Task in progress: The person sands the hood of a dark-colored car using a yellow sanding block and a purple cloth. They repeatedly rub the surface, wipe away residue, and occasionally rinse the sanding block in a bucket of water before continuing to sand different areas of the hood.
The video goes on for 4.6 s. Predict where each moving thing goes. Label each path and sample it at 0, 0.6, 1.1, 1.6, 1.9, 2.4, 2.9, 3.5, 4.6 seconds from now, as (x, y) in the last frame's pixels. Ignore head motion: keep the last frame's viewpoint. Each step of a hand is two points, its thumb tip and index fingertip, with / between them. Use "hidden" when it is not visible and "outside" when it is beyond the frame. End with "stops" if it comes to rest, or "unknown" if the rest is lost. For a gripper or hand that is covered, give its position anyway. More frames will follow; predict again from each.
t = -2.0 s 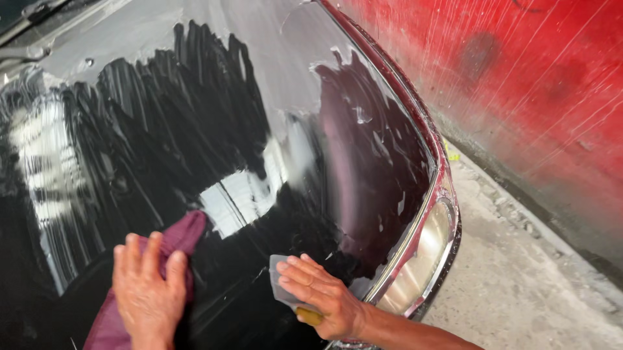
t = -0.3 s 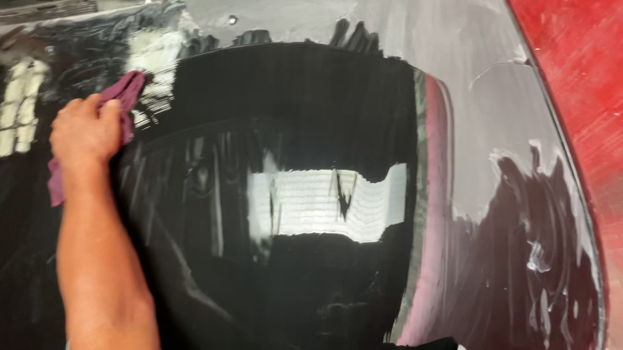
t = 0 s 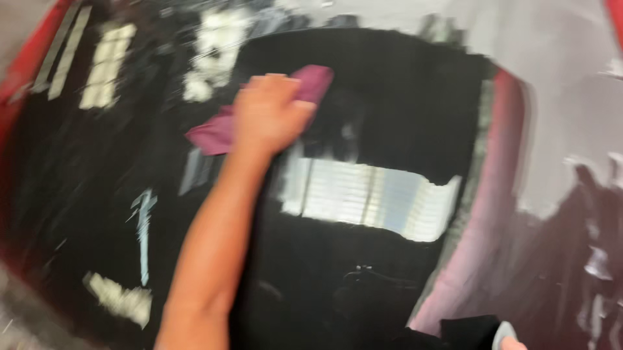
purple cloth: (261, 113) (123, 288) (67, 210) (252, 225) (254, 230) stops
yellow sanding block with grey sandpaper: hidden hidden (356, 347) (371, 336) (373, 333) (382, 330) outside (175, 249) (175, 212)
left hand: (300, 106)/(289, 100) (131, 279)/(113, 258) (81, 186)/(69, 184) (275, 272)/(269, 211) outside/(190, 288) (117, 207)/(93, 176) (102, 190)/(82, 151) (47, 221)/(37, 184) (74, 110)/(64, 89)

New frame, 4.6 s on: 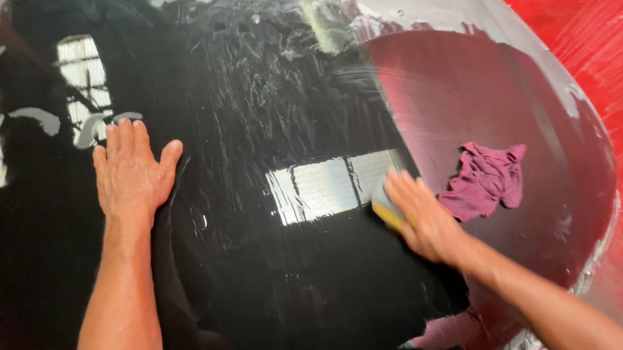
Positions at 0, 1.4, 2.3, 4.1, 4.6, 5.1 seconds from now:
yellow sanding block with grey sandpaper: (388, 203) (349, 38) (367, 40) hidden (395, 125) (343, 50)
left hand: (175, 144)/(133, 122) (161, 165)/(126, 139) (157, 169)/(122, 143) (162, 162)/(129, 137) (170, 157)/(133, 135) (168, 159)/(131, 135)
right hand: (396, 219)/(388, 186) (349, 50)/(354, 46) (362, 46)/(361, 44) (350, 55)/(357, 52) (399, 132)/(392, 109) (349, 76)/(343, 51)

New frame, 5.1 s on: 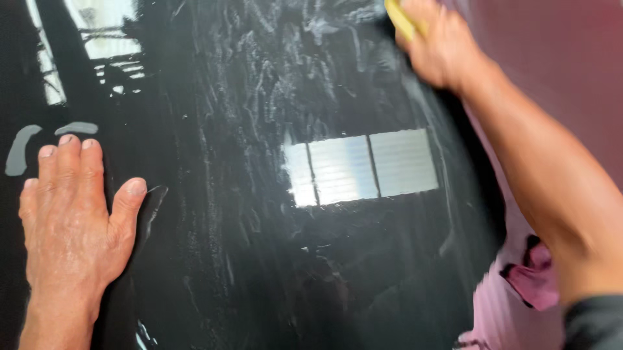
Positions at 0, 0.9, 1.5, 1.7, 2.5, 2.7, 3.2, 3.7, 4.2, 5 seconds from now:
yellow sanding block with grey sandpaper: (401, 17) (302, 20) (292, 6) (289, 1) outside outside outside (176, 291) (143, 294) (100, 210)
left hand: (138, 182)/(85, 144) (153, 177)/(102, 141) (159, 176)/(103, 140) (159, 167)/(101, 131) outside/(230, 308) outside outside outside outside (33, 346)/outside
right hand: (404, 59)/(400, 17) (314, 43)/(309, 25) unknown

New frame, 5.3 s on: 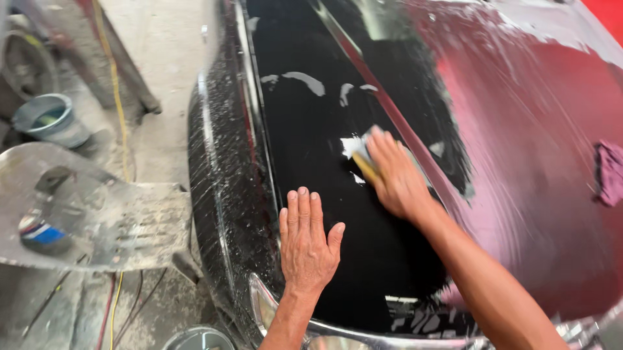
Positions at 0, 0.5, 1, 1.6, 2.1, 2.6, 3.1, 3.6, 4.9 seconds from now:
yellow sanding block with grey sandpaper: (367, 156) (390, 171) (529, 275) (571, 311) (587, 318) (568, 314) (553, 319) (550, 319) (542, 317)
left hand: (341, 224)/(312, 193) (340, 232)/(312, 202) (355, 239)/(340, 202) (462, 234)/(449, 194) (460, 233)/(443, 194) (439, 231)/(429, 195) (449, 232)/(438, 196) unknown
right hand: (371, 175)/(373, 141) (380, 176)/(397, 151) (512, 282)/(544, 267) (562, 305)/(582, 308) (579, 313)/(597, 323) (549, 312)/(573, 320) (533, 319)/(559, 321) (527, 318)/(548, 318) (536, 319)/(558, 318)

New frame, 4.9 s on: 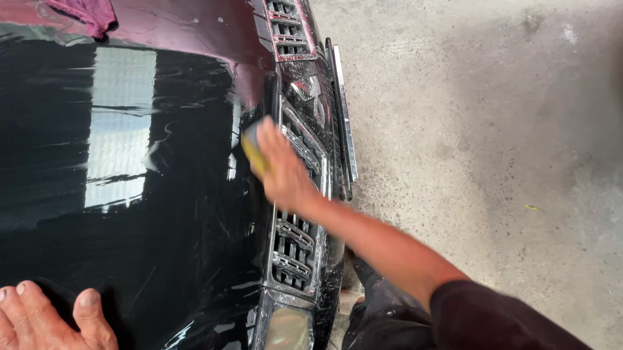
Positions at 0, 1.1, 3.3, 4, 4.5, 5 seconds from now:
yellow sanding block with grey sandpaper: (256, 148) (231, 74) (262, 116) (239, 64) (246, 66) (249, 55)
left hand: (84, 305)/(30, 294) (89, 288)/(27, 294) (106, 248)/(61, 233) (126, 77)/(75, 47) (137, 13)/outside outside
right hand: (255, 157)/(260, 127) (232, 101)/(229, 65) (257, 124)/(257, 84) (244, 80)/(235, 40) (243, 73)/(241, 31) (250, 54)/(243, 30)

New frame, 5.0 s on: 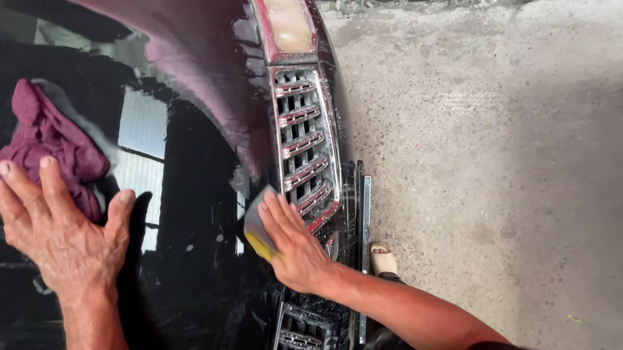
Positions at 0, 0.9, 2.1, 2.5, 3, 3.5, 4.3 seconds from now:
yellow sanding block with grey sandpaper: (261, 226) (234, 131) (234, 88) (224, 44) (223, 33) (217, 14) (219, 23)
left hand: (136, 188)/(56, 160) (135, 124)/(71, 111) (135, 138)/(76, 115) (134, 145)/(78, 121) (135, 140)/(78, 121) (129, 152)/(75, 137) (130, 169)/(73, 152)
right hand: (262, 227)/(260, 188) (243, 153)/(244, 105) (246, 119)/(248, 82) (231, 71)/(243, 40) (225, 58)/(238, 33) (218, 37)/(233, 11) (224, 35)/(230, 5)

